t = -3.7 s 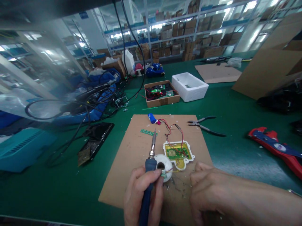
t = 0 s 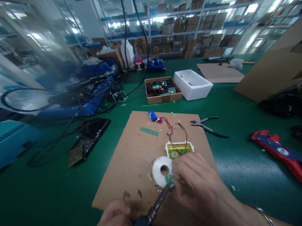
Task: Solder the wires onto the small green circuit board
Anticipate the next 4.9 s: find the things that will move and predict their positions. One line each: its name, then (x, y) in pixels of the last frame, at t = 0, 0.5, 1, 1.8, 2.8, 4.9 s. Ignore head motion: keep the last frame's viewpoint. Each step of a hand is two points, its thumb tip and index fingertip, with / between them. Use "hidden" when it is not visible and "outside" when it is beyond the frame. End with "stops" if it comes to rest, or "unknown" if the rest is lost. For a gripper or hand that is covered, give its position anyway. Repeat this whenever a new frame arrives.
blue-handled soldering iron: hidden hidden (146, 165) (144, 157) (156, 162) (143, 180)
small green circuit board: (169, 180) (169, 180) (172, 186) (170, 182) (170, 181) (168, 172)
thin yellow wires: (184, 182) (184, 182) (184, 178) (187, 176) hidden hidden
right hand: (181, 173)/(178, 183) (182, 173)/(180, 184) (181, 174)/(178, 181) (179, 174)/(178, 179) (178, 170)/(174, 177) (180, 169)/(180, 183)

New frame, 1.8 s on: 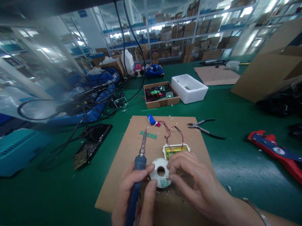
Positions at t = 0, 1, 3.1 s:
blue-handled soldering iron: (141, 158) (153, 163) (139, 179)
small green circuit board: (165, 181) (165, 180) (163, 173)
left hand: (150, 181)/(146, 175) (155, 183)/(160, 182) (127, 208)/(131, 192)

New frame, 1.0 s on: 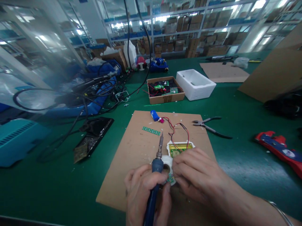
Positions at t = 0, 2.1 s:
blue-handled soldering iron: (158, 161) (145, 177)
small green circuit board: (171, 179) (169, 171)
left hand: (160, 181)/(166, 181) (132, 209)/(136, 191)
right hand: (179, 168)/(175, 176) (181, 168)/(181, 181)

